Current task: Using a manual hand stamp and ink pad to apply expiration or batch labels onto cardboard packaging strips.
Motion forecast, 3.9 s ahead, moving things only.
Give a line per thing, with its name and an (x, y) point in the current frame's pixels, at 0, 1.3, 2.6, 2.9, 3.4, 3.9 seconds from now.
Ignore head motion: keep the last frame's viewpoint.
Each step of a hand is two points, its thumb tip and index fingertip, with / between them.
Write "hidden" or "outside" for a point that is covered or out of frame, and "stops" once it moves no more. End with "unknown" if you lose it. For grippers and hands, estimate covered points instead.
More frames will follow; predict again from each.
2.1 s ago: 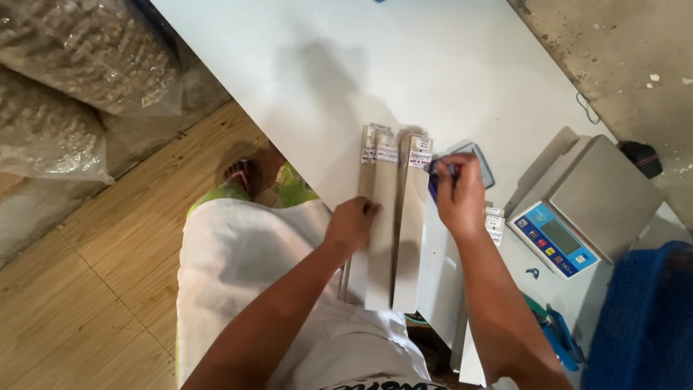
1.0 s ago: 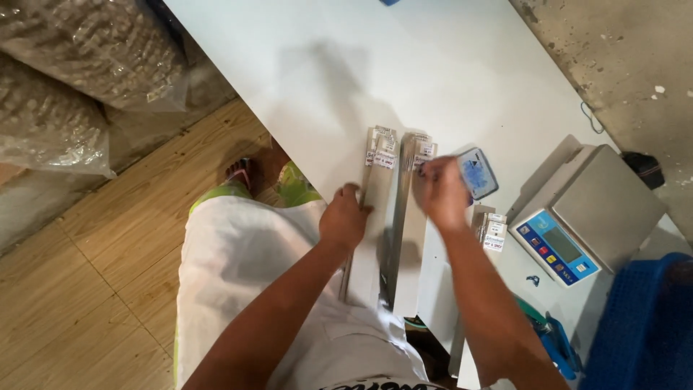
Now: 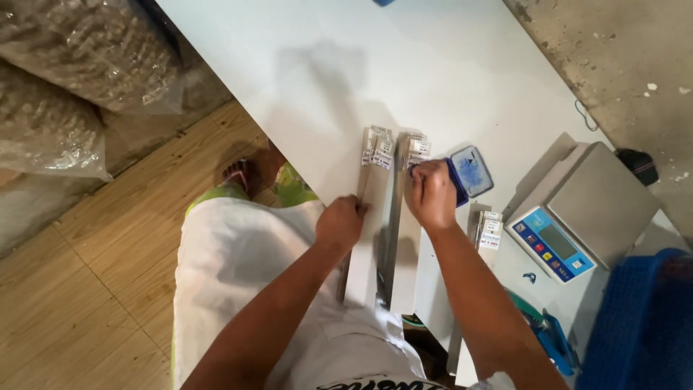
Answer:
small dark hand stamp: (415, 171) (469, 171) (457, 182) (414, 170) (452, 194) (413, 170)
left hand: (367, 209)/(360, 208) (414, 223)/(398, 226) (389, 209)/(383, 217) (360, 207)/(355, 201) (407, 218)/(393, 229) (362, 211)/(352, 195)
right hand: (418, 168)/(422, 168) (463, 165)/(468, 163) (450, 175)/(457, 174) (420, 168)/(423, 164) (448, 185)/(453, 186) (415, 166)/(419, 167)

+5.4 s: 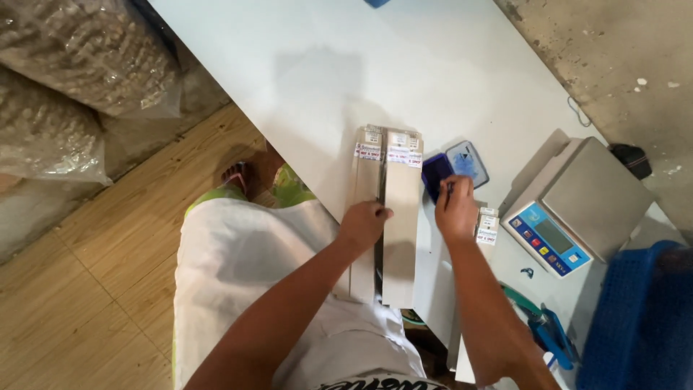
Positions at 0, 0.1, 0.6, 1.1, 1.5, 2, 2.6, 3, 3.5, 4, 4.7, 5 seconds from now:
small dark hand stamp: (448, 188) (450, 182) (429, 164) (452, 175) (405, 168) (451, 184) (429, 162) (450, 181) (415, 164) (450, 174) (461, 174) (451, 172)
left hand: (388, 210)/(381, 220) (378, 209)/(373, 213) (377, 216)/(366, 206) (382, 209)/(377, 219) (362, 204)/(354, 196) (391, 211)/(384, 219) (406, 216)/(389, 218) (386, 207)/(382, 216) (353, 206)/(342, 194) (390, 210)/(383, 213) (408, 218)/(392, 215) (387, 207)/(381, 216)
right hand: (443, 184)/(448, 184) (442, 174)/(449, 174) (431, 162)/(435, 157) (445, 167)/(451, 168) (404, 169)/(410, 167) (444, 177)/(450, 178) (426, 160)/(431, 155) (444, 174)/(451, 174) (414, 158)/(421, 157) (441, 168)/(448, 167) (452, 166)/(458, 166) (444, 166)/(450, 165)

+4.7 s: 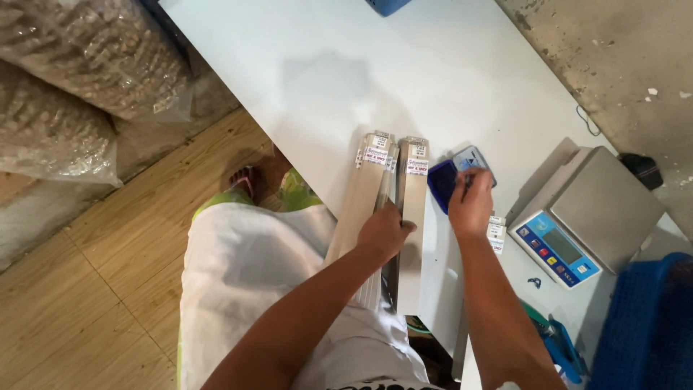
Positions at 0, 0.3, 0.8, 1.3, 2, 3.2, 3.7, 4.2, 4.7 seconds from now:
small dark hand stamp: (468, 182) (458, 179) (434, 170) (460, 183) (419, 170) (466, 186) (419, 170) (458, 191) (412, 177)
left hand: (414, 225)/(397, 222) (393, 214)/(387, 223) (382, 206)/(372, 201) (401, 220)/(393, 220) (390, 214)/(376, 199) (411, 223)/(392, 216) (361, 203)/(356, 207) (410, 224)/(393, 220) (356, 208)/(349, 206)
right hand: (458, 174)/(464, 174) (450, 174)/(457, 173) (431, 167)/(434, 162) (452, 176)/(459, 176) (422, 166)/(428, 164) (458, 177)/(463, 176) (419, 169)/(423, 168) (455, 180)/(461, 180) (411, 172)/(415, 172)

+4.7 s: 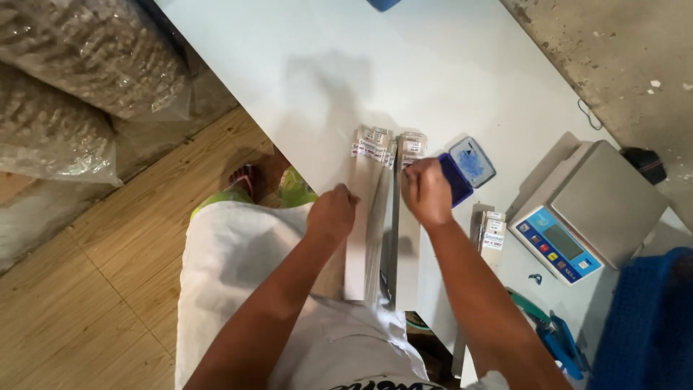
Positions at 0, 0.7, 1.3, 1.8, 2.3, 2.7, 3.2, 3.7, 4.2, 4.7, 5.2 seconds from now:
small dark hand stamp: (412, 173) (457, 174) (436, 170) (458, 170) (434, 165) (447, 166) (435, 164) (462, 172) (429, 165) (464, 174) (424, 165)
left hand: (355, 204)/(349, 203) (392, 211)/(386, 216) (378, 209)/(377, 215) (404, 219)/(393, 223) (356, 202)/(350, 195) (407, 223)/(394, 215) (355, 201)/(350, 200) (406, 220)/(395, 217) (355, 197)/(349, 196) (405, 219)/(394, 214) (349, 202)/(342, 193)
right hand: (410, 168)/(415, 168) (448, 169)/(455, 169) (434, 166)/(440, 163) (451, 165)/(456, 163) (433, 163)/(437, 161) (447, 166)/(449, 164) (433, 160)/(439, 158) (455, 166)/(460, 165) (429, 162)/(435, 160) (458, 166)/(462, 163) (422, 162)/(427, 162)

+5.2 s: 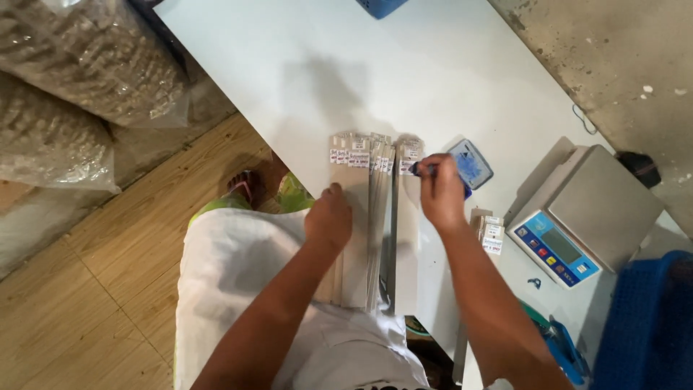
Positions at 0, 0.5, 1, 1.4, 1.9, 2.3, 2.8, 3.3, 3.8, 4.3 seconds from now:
small dark hand stamp: (422, 170) (461, 183) (415, 172) (465, 178) (420, 170) (457, 170) (436, 165) (457, 165) (447, 172) (456, 167)
left hand: (348, 207)/(341, 198) (399, 221)/(389, 218) (348, 208)/(344, 195) (403, 223)/(393, 220) (346, 201)/(341, 200) (404, 225)/(396, 225) (379, 206)/(376, 206) (389, 212)/(387, 217) (365, 205)/(364, 211) (407, 223)/(397, 222)
right hand: (421, 167)/(426, 166) (456, 174)/(462, 174) (415, 168)/(419, 168) (456, 169)/(461, 167) (419, 168)/(423, 167) (453, 168)/(456, 166) (434, 161)/(441, 159) (455, 161)/(458, 158) (442, 166)/(450, 165) (452, 166)/(454, 162)

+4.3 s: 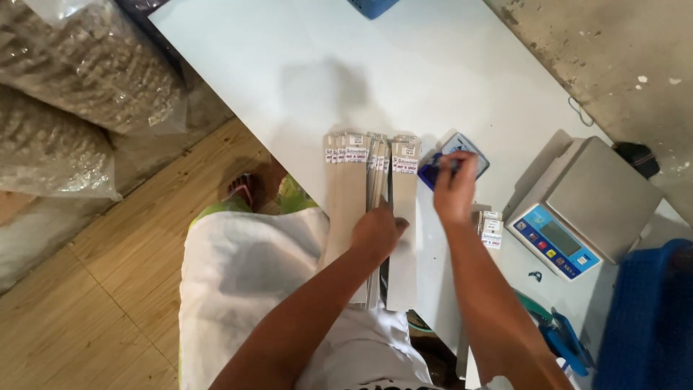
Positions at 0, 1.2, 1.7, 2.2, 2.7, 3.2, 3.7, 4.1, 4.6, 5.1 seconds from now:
small dark hand stamp: (448, 165) (451, 184) (419, 223) (441, 242) (464, 209) (447, 188) (438, 176) (405, 173) (444, 182) (418, 171)
fanned pile of cardboard strips: (351, 219) (351, 219) (351, 219) (349, 218) (316, 168) stops
labeled cardboard strip: hidden hidden hidden hidden (408, 225) (402, 221) (362, 212) (361, 206) stops
labeled cardboard strip: hidden hidden hidden hidden hidden hidden (407, 224) (407, 224) (387, 221) (365, 211)
left hand: (402, 222)/(392, 222) (346, 213)/(339, 211) (410, 211)/(390, 200) (379, 259)/(351, 198) (354, 202)/(333, 154) (403, 212)/(388, 215) (361, 198)/(352, 186) (408, 219)/(389, 217) (379, 210)/(377, 217) (402, 209)/(385, 207)
right hand: (445, 164)/(446, 160) (444, 188)/(449, 185) (425, 228)/(419, 213) (439, 235)/(436, 226) (461, 205)/(465, 198) (441, 182)/(452, 185) (434, 172)/(441, 170) (406, 174)/(411, 172) (438, 176)/(445, 174) (417, 167)/(423, 164)

